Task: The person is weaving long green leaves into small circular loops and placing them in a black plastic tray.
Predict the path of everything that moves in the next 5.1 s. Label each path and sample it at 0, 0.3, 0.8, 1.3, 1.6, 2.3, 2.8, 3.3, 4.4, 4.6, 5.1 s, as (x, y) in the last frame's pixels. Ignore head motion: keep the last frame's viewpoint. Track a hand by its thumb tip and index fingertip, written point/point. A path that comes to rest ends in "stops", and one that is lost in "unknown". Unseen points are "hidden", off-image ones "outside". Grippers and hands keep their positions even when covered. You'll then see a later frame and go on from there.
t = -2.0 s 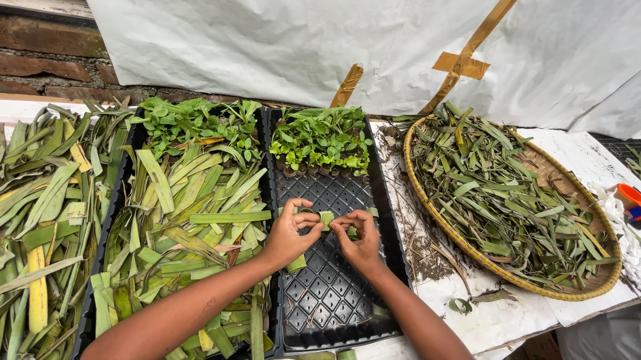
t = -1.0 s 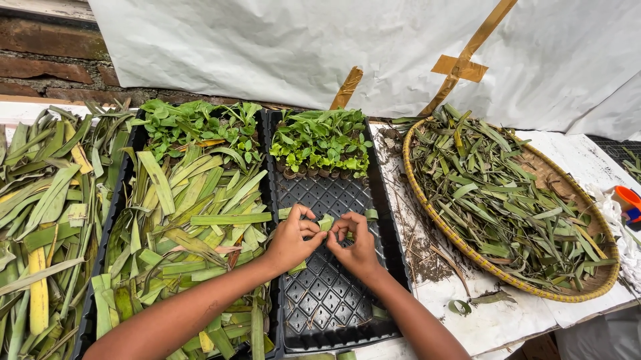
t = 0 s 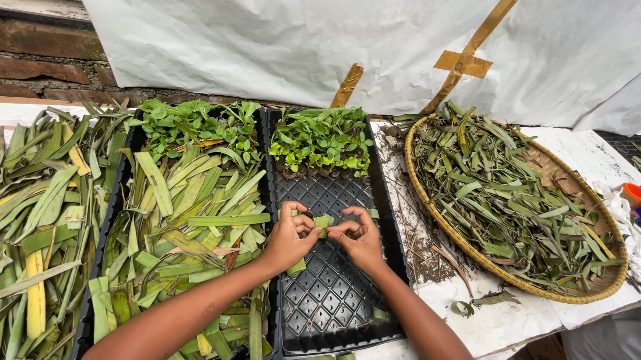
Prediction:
left hand: (317, 229)/(305, 212) (316, 228)/(306, 213) (317, 228)/(311, 208) (320, 230)/(313, 209) (321, 230)/(313, 209) (316, 228)/(315, 208) (305, 213)/(305, 211) (304, 218)/(307, 214) (212, 221)/(198, 194) (194, 220)/(195, 194) (178, 203)/(172, 185)
right hand: (329, 232)/(344, 211) (331, 227)/(339, 215) (328, 224)/(327, 224) (333, 223)/(330, 224) (331, 226)/(329, 224) (332, 227)/(333, 230) (328, 237)/(332, 238) (327, 238)/(329, 239) (334, 229)/(328, 225) stops

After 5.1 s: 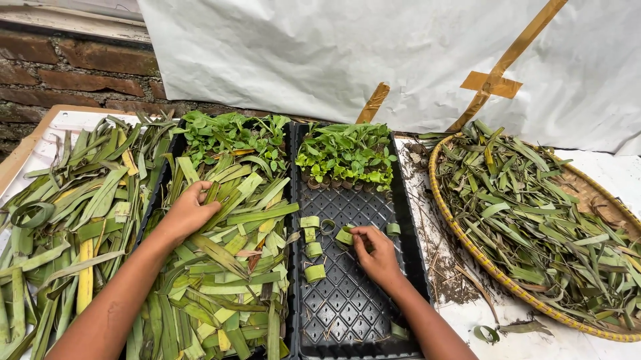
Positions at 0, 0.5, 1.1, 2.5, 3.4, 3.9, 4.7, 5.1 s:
small green leaf loop: (346, 236) (345, 236) hidden (321, 220) stops
green leaf strip for a loop: hidden hidden (265, 225) (293, 244) (281, 227) (295, 240) (288, 244) (289, 250)
left hand: (212, 204)/(207, 188) (230, 207)/(224, 185) (245, 224)/(250, 200) (276, 258)/(282, 219) (277, 245)/(278, 226) (290, 270)/(291, 231) (284, 249)/(281, 229) (285, 254)/(284, 235)
right hand: (356, 238)/(351, 233) (356, 238)/(351, 233) (296, 239)/(303, 206) (313, 235)/(319, 240) (294, 243)/(285, 226) (301, 238)/(294, 222) (289, 257)/(290, 258) (288, 265)/(286, 274)

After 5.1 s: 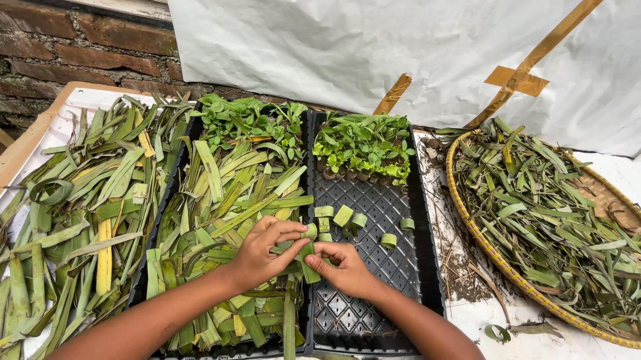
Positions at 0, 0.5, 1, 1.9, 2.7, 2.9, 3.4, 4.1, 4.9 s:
green leaf strip for a loop: (309, 244) (315, 247) (314, 246) (314, 261) (274, 201) (273, 200) (291, 223) (276, 206) (287, 214)
left hand: (304, 248)/(304, 229) (303, 251)/(312, 244) (300, 250)/(314, 242) (312, 277)/(321, 241) (269, 199)/(262, 178) (260, 195)/(261, 172) (288, 230)/(287, 196) (272, 210)/(268, 189) (283, 213)/(279, 204)
right hand: (307, 260)/(304, 268) (317, 251)/(315, 264) (320, 252)/(329, 244) (314, 259)/(309, 253) (321, 238)/(322, 249) (320, 233)/(325, 246) (338, 225)/(341, 242) (340, 221)/(342, 226) (344, 240)/(344, 239)

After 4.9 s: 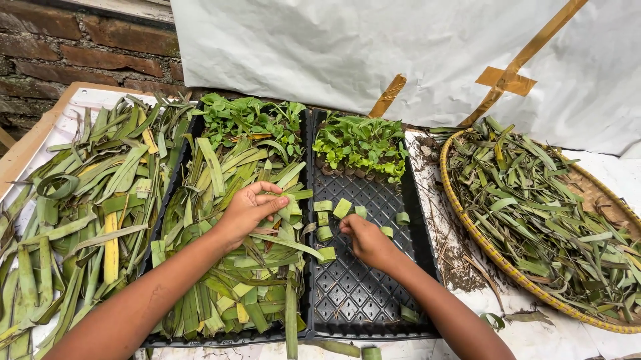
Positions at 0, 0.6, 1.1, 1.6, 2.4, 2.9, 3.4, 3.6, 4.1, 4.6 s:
green leaf strip for a loop: (289, 204) (306, 225) (310, 230) (311, 232) (309, 225) (314, 227) (316, 235) (317, 237) (317, 230) (313, 233)
left hand: (286, 202)/(281, 195) (298, 214)/(296, 204) (309, 229)/(307, 209) (313, 236)/(313, 212) (305, 233)/(310, 211) (310, 241)/(318, 217) (312, 241)/(322, 223) (315, 242)/(325, 222) (318, 244)/(317, 202) (314, 233)/(311, 216)
right hand: (343, 230)/(344, 229) (320, 230)/(318, 227) (323, 233)/(315, 222) (324, 231)/(318, 224) (322, 234)/(320, 227) (322, 235)/(320, 227) (321, 236)/(319, 225) (319, 238)/(320, 224) (323, 238)/(328, 225) (324, 237)/(326, 234)

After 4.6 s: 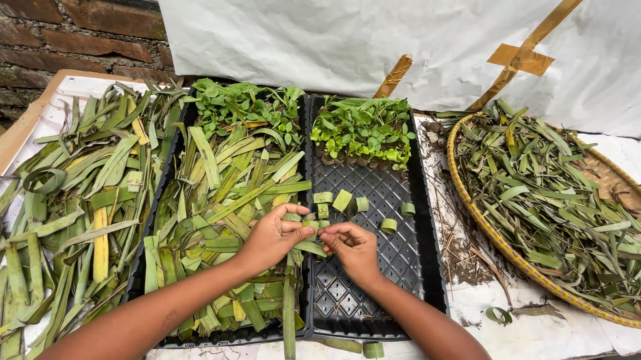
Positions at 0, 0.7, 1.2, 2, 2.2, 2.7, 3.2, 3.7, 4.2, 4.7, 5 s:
green leaf strip for a loop: (311, 229) (309, 223) (318, 229) (318, 234) (317, 235) (317, 230) (318, 230) (319, 233) (320, 231) (323, 233) (323, 237)
left hand: (310, 231)/(308, 212) (306, 230)/(306, 208) (313, 243)/(317, 220) (314, 247)/(310, 201) (313, 252)/(305, 202) (315, 246)/(299, 196) (315, 242)/(303, 200) (310, 242)/(303, 202) (313, 239)/(306, 207) (316, 244)/(311, 218) (316, 246)/(314, 221)
right hand: (323, 233)/(325, 230) (325, 232)/(324, 233) (321, 240)/(324, 242) (323, 246)/(325, 251) (321, 246)/(323, 252) (324, 240)/(322, 245) (325, 236)/(325, 243) (325, 235)/(327, 243) (327, 230)/(327, 235) (327, 235)/(326, 240) (326, 238)/(326, 240)

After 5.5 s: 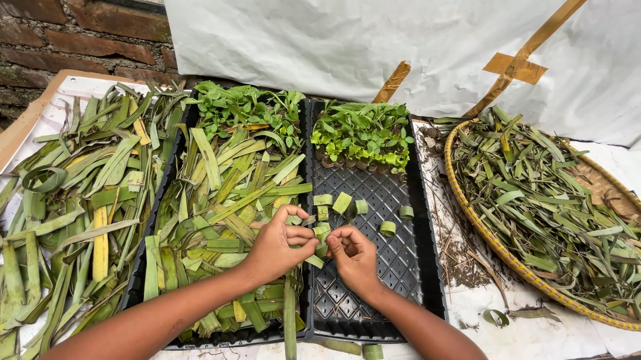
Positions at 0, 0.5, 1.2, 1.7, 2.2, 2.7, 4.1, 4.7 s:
green leaf strip for a loop: (322, 232) (322, 231) (320, 231) (321, 229) (320, 231) (320, 226) (331, 180) (331, 180)
bunch of pale green leaf strips: (211, 158) (211, 158) (211, 158) (211, 158) (211, 158) (211, 158) (211, 150) (217, 137)
left hand: (314, 245)/(308, 218) (315, 243)/(302, 228) (314, 243)/(298, 231) (314, 234)/(304, 218) (311, 235)/(308, 216) (313, 235)/(304, 212) (241, 195)/(224, 159) (242, 165)/(215, 162)
right hand: (330, 235)/(330, 235) (329, 233)/(327, 233) (320, 251)/(324, 238) (322, 245)/(327, 233) (324, 245)/(325, 235) (327, 240)/(330, 228) (319, 237)/(329, 217) (320, 235)/(330, 216)

